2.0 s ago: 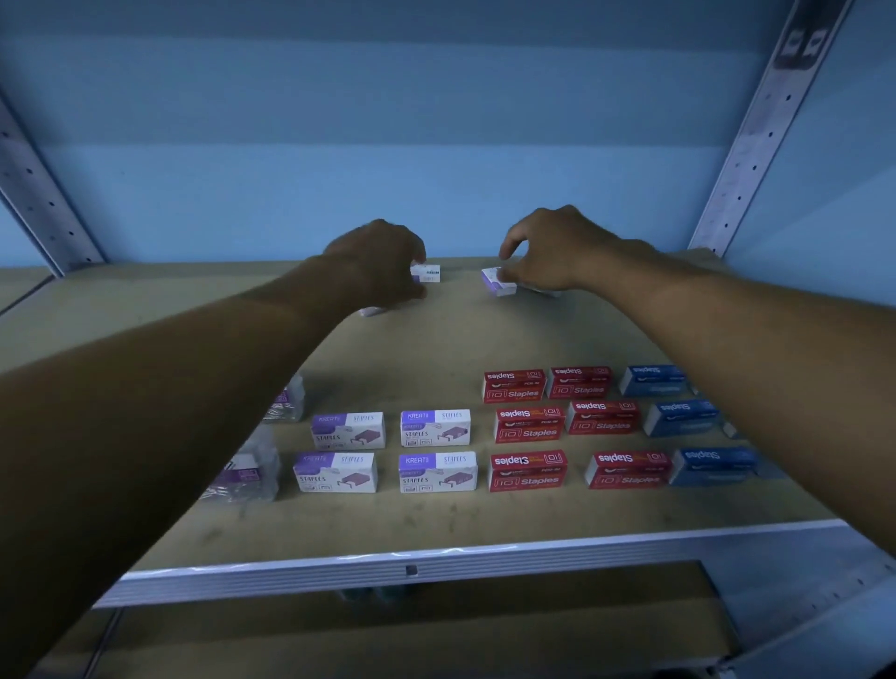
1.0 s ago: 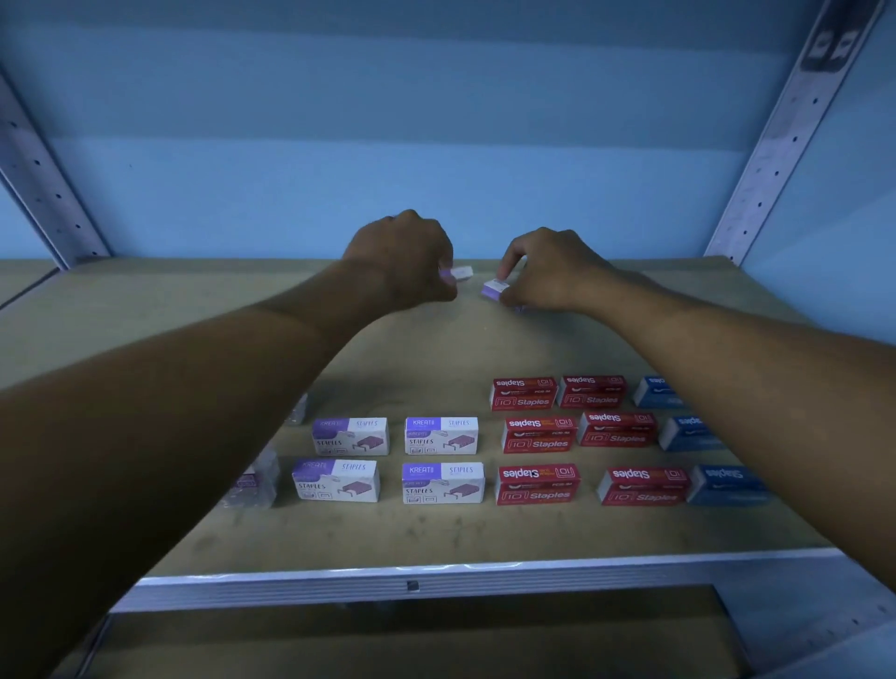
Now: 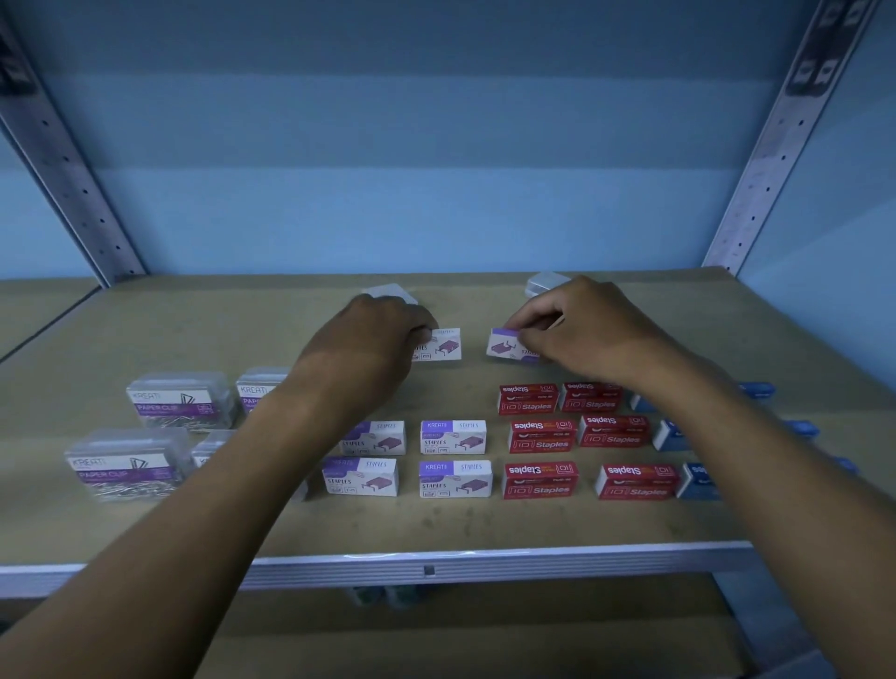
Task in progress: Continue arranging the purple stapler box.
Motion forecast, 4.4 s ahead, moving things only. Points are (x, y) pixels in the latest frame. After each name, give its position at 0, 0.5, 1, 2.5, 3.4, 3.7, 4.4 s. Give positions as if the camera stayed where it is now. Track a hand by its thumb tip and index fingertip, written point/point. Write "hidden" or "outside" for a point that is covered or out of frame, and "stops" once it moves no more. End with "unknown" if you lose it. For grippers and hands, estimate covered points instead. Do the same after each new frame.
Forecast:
purple and white staple box: (438, 344) (441, 365) (439, 365) (441, 366) (427, 362) (398, 367) (389, 400)
purple and white staple box: (512, 344) (512, 361) (513, 362) (513, 366) (487, 354) (468, 366) (456, 398)
left hand: (419, 322)/(433, 332) (427, 343)/(440, 341) (430, 356)/(439, 338) (425, 343)/(438, 340) (417, 343)/(426, 334) (390, 357)/(397, 345) (381, 387)/(395, 376)
right hand: (525, 329)/(501, 329) (527, 337)/(502, 341) (519, 369)/(512, 351) (511, 367)/(500, 336) (486, 352)/(471, 322) (468, 366)/(451, 349) (452, 399)/(434, 386)

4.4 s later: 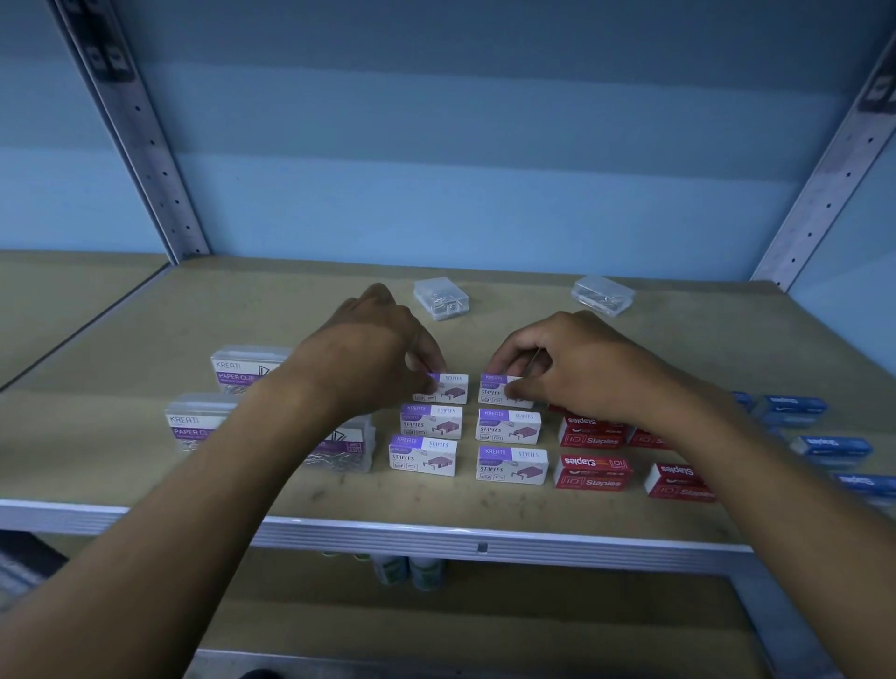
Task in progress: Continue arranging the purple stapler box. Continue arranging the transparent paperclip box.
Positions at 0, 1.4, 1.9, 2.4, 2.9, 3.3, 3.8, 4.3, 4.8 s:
clear paperclip box: (441, 297) (448, 301) (453, 312) (453, 313) (477, 307) (474, 324) (479, 342) (473, 339) (374, 311)
clear paperclip box: (602, 294) (601, 296) (599, 303) (598, 304) (582, 309) (563, 331) (555, 343) (553, 343) (473, 317)
left hand: (441, 373)/(454, 364) (474, 324)/(453, 298) (438, 326)/(455, 290) (440, 338)/(456, 301) (476, 318)/(478, 293) (463, 301)/(473, 295) (477, 332)/(485, 293) (459, 327)/(474, 301) (362, 296)/(383, 277)
right hand: (506, 391)/(490, 377) (607, 318)/(605, 294) (601, 326)/(614, 314) (606, 322)/(612, 304) (586, 304)/(589, 300) (586, 308)/(566, 312) (570, 324)/(554, 315) (564, 338)/(553, 316) (485, 313)/(476, 289)

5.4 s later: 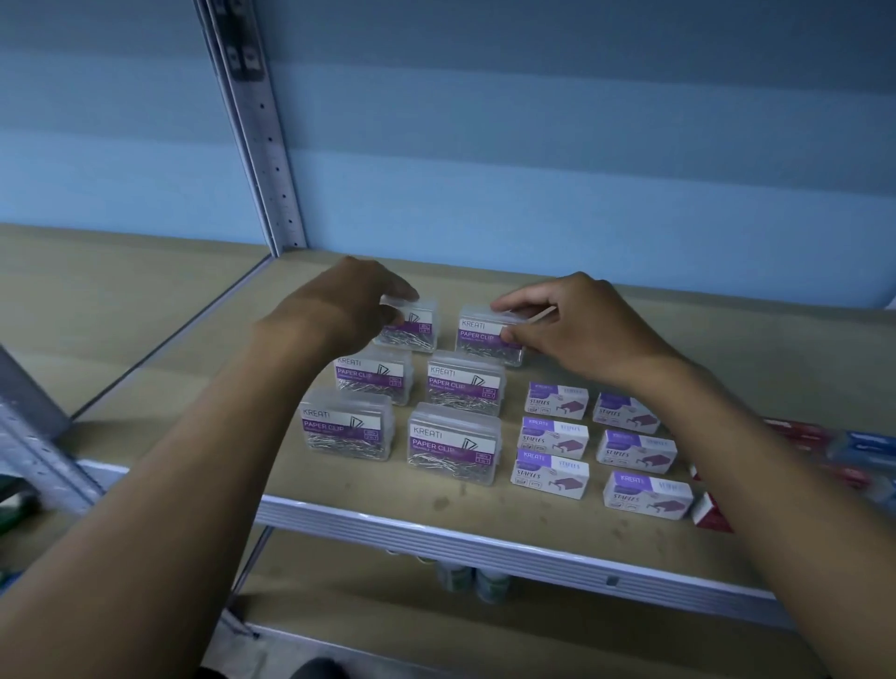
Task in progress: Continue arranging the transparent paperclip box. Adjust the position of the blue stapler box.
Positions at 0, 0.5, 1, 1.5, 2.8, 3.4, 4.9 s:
clear paperclip box: (490, 336) (474, 341) stops
blue staple box: (895, 496) (895, 496) (895, 496) (895, 496) (895, 496) outside outside
left hand: (394, 308)/(416, 290) (393, 317)/(413, 299) (447, 298)/(453, 263) (839, 427)/(831, 392) outside outside outside
right hand: (503, 333)/(493, 306) (486, 341)/(480, 313) (544, 303)/(531, 285) (872, 391)/(855, 369) outside outside outside

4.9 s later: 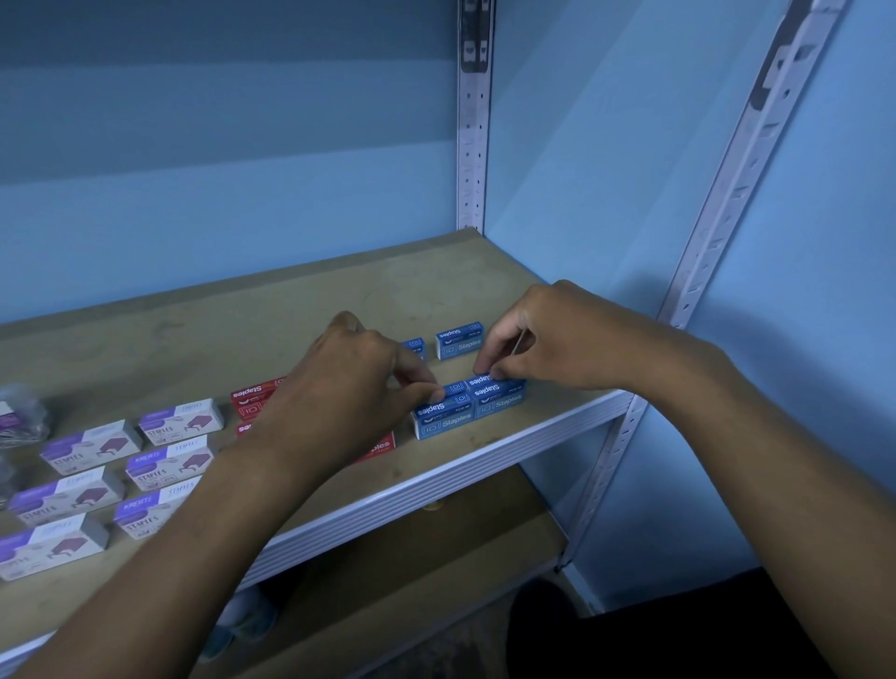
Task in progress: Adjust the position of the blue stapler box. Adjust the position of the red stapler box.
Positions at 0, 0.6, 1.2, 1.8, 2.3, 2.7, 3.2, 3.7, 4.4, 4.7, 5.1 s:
blue staple box: (412, 349) (412, 349) (404, 354) (419, 348) (439, 374) (443, 381) (435, 384) (426, 389) hidden hidden hidden
blue staple box: (459, 340) (459, 340) (458, 341) (468, 336) (481, 362) (482, 371) (484, 371) hidden hidden hidden hidden
blue staple box: (444, 416) (443, 417) (443, 415) (443, 415) (443, 415) (443, 415) (443, 417) (419, 423) stops
red staple box: (258, 432) (258, 432) (258, 432) (258, 432) (258, 432) (258, 432) (258, 432) (258, 432) (277, 428) (279, 426) (271, 411)
left hand: (443, 386)/(443, 377) (470, 412)/(451, 375) (402, 343)/(394, 325) (415, 337)/(409, 323) (431, 364)/(427, 347) (434, 372)/(433, 370) (460, 398)/(428, 362) (275, 403)/(277, 377) (283, 417)/(280, 391) (284, 417)/(284, 391) (269, 406)/(270, 379)
right hand: (491, 371)/(475, 373) (483, 399)/(471, 376) (468, 332)/(445, 324) (476, 329)/(459, 325) (485, 355)/(466, 353) (489, 356)/(466, 364) (479, 402)/(461, 362) (377, 365)/(362, 357) (345, 397)/(327, 386) (345, 393)/(329, 385) (344, 385)/(327, 375)

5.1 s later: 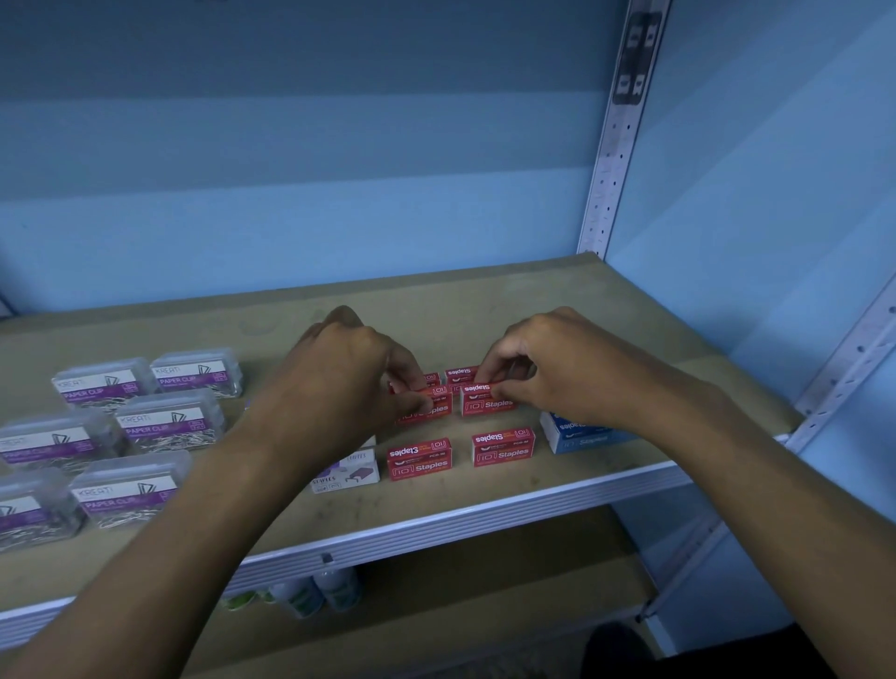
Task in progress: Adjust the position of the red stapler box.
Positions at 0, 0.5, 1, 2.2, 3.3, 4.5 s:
red staple box: (427, 379) (427, 379) (427, 379) (427, 379) (428, 382) (446, 419)
red staple box: (463, 377) (463, 377) (463, 377) (463, 377) (474, 374) (491, 413)
red staple box: (427, 403) (428, 420) (427, 440) (443, 437) stops
red staple box: (486, 399) (499, 413) (496, 429) stops
red staple box: (419, 458) (419, 458) (419, 458) (438, 464) stops
left hand: (430, 399)/(428, 374) (434, 415)/(431, 384) (432, 429)/(435, 418) (460, 454)/(456, 418) (428, 368)/(426, 351) (449, 412)/(447, 386)
right hand: (491, 390)/(475, 378) (500, 401)/(481, 388) (497, 417)/(478, 409) (480, 447)/(468, 415) (483, 365)/(467, 362) (493, 407)/(483, 400)

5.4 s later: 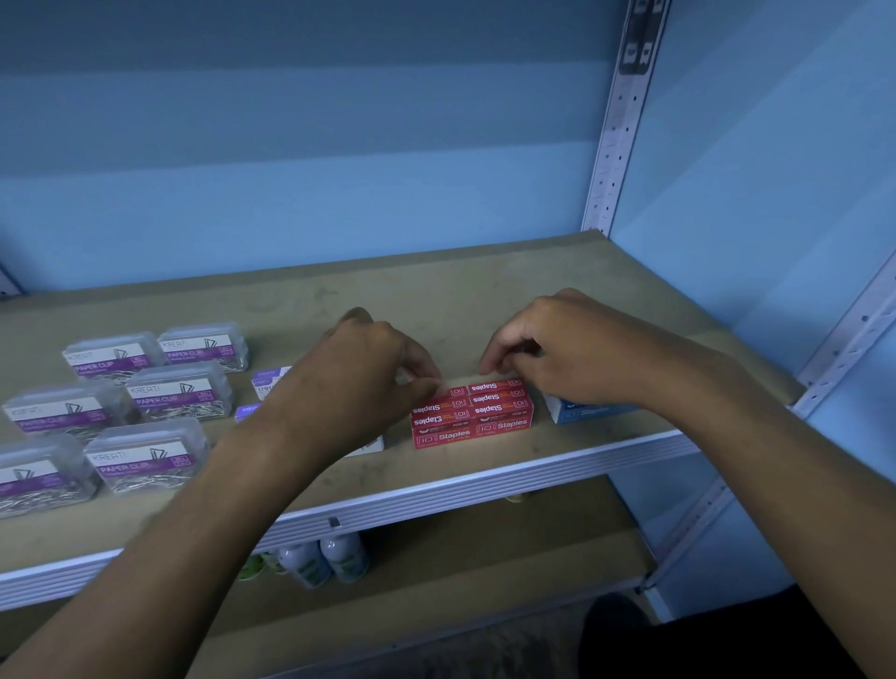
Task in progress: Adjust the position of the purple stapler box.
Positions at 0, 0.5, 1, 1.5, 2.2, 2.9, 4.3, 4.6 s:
purple and white staple box: (246, 413) (246, 413) (236, 425) (225, 424) (243, 440) (261, 437) (290, 426) (290, 426)
purple and white staple box: hidden (264, 452) (264, 452) (264, 452) (264, 452) (278, 452) (292, 448) (292, 448)
left hand: (446, 378)/(447, 369) (334, 365)/(342, 350) (276, 398)/(282, 387) (270, 390)/(276, 382) (262, 411)/(277, 412) (298, 457)/(292, 414) (276, 365)/(283, 352) (270, 366)/(276, 356)
right hand: (505, 354)/(479, 368) (425, 341)/(405, 345) (349, 388)/(345, 379) (347, 381)/(346, 383) (350, 404)/(343, 406) (329, 443)/(333, 418) (353, 360)/(334, 362) (344, 360)/(325, 363)

